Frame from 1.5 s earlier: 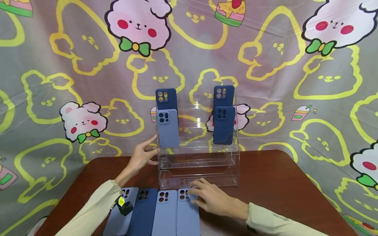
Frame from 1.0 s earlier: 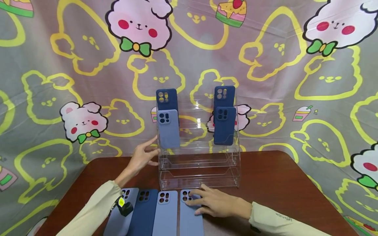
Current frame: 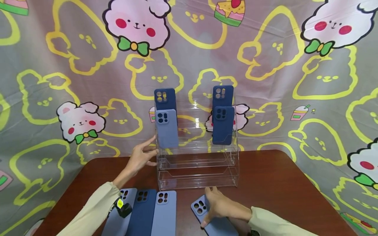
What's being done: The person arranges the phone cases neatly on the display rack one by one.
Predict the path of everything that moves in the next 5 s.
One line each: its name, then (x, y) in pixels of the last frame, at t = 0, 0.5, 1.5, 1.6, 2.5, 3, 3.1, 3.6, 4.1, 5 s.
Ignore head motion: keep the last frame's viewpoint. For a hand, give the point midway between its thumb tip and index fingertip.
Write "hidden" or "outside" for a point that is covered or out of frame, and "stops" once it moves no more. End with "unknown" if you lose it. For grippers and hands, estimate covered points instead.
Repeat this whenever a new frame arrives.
light blue phone case: (214, 221) (211, 220) (204, 200) (203, 194) (200, 156) (192, 141) (190, 141) (177, 146) (169, 149) (169, 149)
right hand: (203, 208) (209, 203) (208, 178) (208, 172) (208, 139) (200, 128) (198, 127) (184, 133) (176, 136) (178, 141)

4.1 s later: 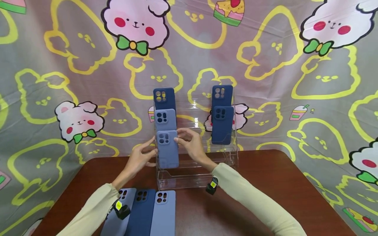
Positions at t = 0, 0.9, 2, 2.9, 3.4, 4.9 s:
light blue phone case: (163, 214) (163, 214) (163, 214) (171, 219) (175, 220) (188, 182)
right hand: (175, 135) (177, 141) (168, 180) (173, 206) (179, 204) (193, 162)

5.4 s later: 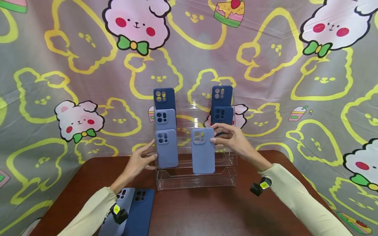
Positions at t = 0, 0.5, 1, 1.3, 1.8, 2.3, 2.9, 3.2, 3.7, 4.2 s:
light blue phone case: (203, 151) (219, 135) (222, 141) (221, 145) stops
right hand: (210, 135) (227, 123) (230, 129) (227, 133) (230, 131) (231, 129) (234, 126) (236, 130) (235, 142) (234, 147)

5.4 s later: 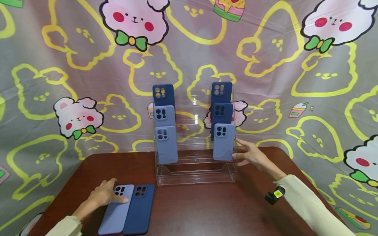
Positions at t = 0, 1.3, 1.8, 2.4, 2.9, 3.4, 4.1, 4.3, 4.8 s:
light blue phone case: (117, 209) (125, 181) (149, 155) (169, 156) (170, 158) (170, 163) (168, 164) stops
left hand: (120, 192) (118, 171) (138, 148) (159, 150) (161, 152) (162, 157) (162, 156) (163, 156) (163, 152)

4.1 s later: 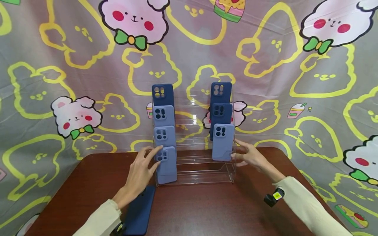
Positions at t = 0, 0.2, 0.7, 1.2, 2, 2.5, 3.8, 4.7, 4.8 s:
dark blue phone case: (140, 210) (140, 210) (140, 210) (140, 210) (140, 210) (139, 211) (141, 214) (160, 192) (163, 187)
left hand: (161, 156) (162, 156) (163, 153) (156, 152) (139, 168) (142, 185) (137, 194) (152, 170) (155, 166)

